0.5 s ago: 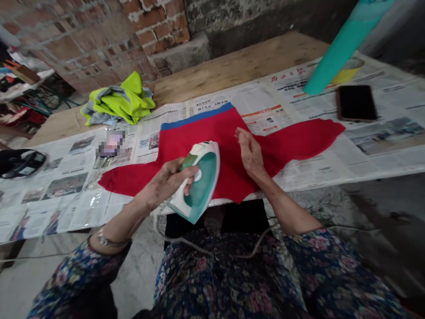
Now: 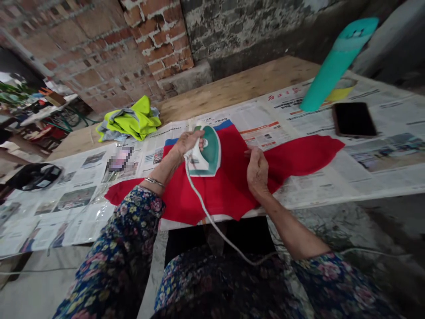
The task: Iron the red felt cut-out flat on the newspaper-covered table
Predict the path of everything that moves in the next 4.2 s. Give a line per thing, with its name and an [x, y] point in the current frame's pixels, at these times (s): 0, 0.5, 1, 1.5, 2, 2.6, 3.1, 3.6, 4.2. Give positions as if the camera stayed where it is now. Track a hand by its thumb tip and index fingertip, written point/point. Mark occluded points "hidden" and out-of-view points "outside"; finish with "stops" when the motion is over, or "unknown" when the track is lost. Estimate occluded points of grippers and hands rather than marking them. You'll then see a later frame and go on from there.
teal and white iron: [205, 152] [156, 173] [181, 201] [224, 146] [169, 150] [162, 208] [142, 207] [123, 210] [103, 213]
left hand: [205, 132]/[202, 137] [157, 154]/[151, 160] [191, 188]/[174, 198] [229, 130]/[223, 134] [171, 128]/[171, 133] [166, 194]/[157, 205] [143, 189]/[135, 199] unknown
right hand: [255, 150]/[243, 145] [249, 148]/[240, 149] [258, 147]/[245, 148] [270, 146]/[256, 154] unknown

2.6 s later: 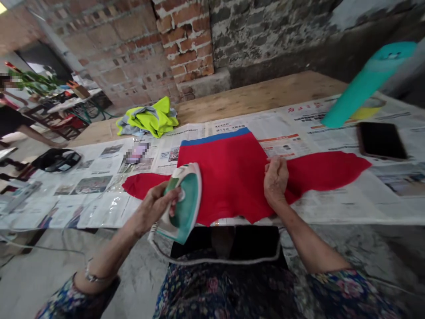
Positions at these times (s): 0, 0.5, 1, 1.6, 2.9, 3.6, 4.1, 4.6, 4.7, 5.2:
teal and white iron: [181, 202] [160, 199] [141, 200] [121, 200] [234, 188] [228, 187] [251, 192] [413, 212] [409, 207] [349, 178]
left hand: [188, 189]/[176, 199] [164, 182]/[153, 191] unknown

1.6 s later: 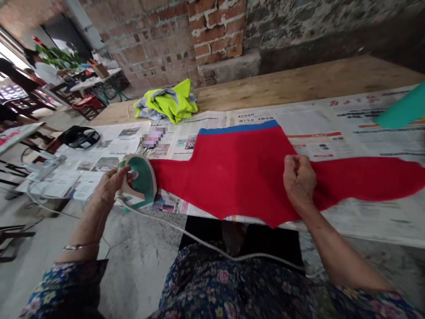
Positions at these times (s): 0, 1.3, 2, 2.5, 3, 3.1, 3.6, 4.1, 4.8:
teal and white iron: [137, 182] [260, 184] [252, 182] [279, 190] outside outside [414, 189] outside [299, 162]
left hand: [139, 165]/[131, 171] [273, 157]/[265, 170] [219, 189]/[220, 172] [219, 191]/[221, 174] [215, 192]/[219, 177] [213, 191]/[218, 177] [258, 213]/[269, 195] [260, 219]/[270, 197] [266, 226]/[276, 203]
right hand: [286, 155]/[285, 161] [306, 150]/[291, 158] [240, 147]/[247, 158] [263, 166]/[279, 176] outside outside [394, 154]/outside outside [283, 147]/[299, 152]

